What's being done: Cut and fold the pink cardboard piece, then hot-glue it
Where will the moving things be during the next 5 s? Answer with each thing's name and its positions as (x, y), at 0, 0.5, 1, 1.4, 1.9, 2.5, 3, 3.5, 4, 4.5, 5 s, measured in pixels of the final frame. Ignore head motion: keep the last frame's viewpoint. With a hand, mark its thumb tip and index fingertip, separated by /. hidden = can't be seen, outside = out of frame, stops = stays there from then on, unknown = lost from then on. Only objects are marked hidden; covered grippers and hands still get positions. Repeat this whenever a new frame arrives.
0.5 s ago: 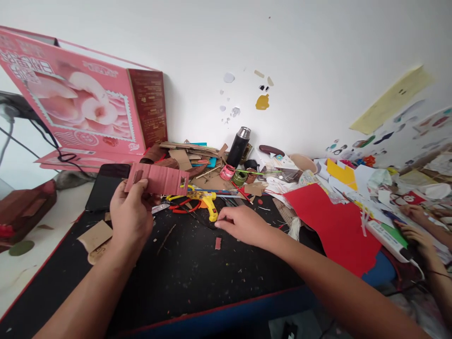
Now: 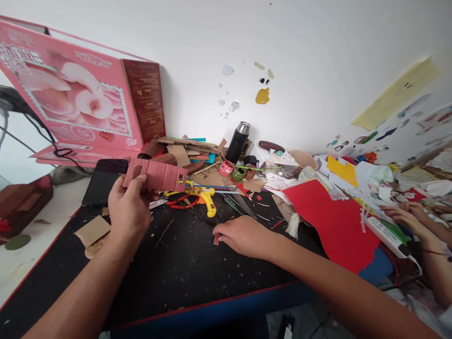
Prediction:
large folded pink cardboard piece: (155, 176) (157, 177) (164, 178) (170, 179) (180, 183) (179, 184) (183, 184) (183, 188) stops
small pink cardboard tab: (216, 239) (218, 244) hidden hidden hidden hidden (207, 187) stops
left hand: (150, 176)/(137, 177) (151, 177)/(139, 177) (158, 177)/(147, 179) (166, 179)/(155, 179) (180, 185)/(171, 181) (179, 188)/(169, 182) (184, 185)/(171, 183) (182, 189)/(172, 187) stops
right hand: (220, 238)/(216, 242) (221, 246)/(222, 241) (204, 231)/(209, 231) (200, 185)/(203, 191) (210, 182)/(212, 190) (210, 185)/(212, 190) (209, 185)/(211, 192) (206, 188)/(207, 194) stops

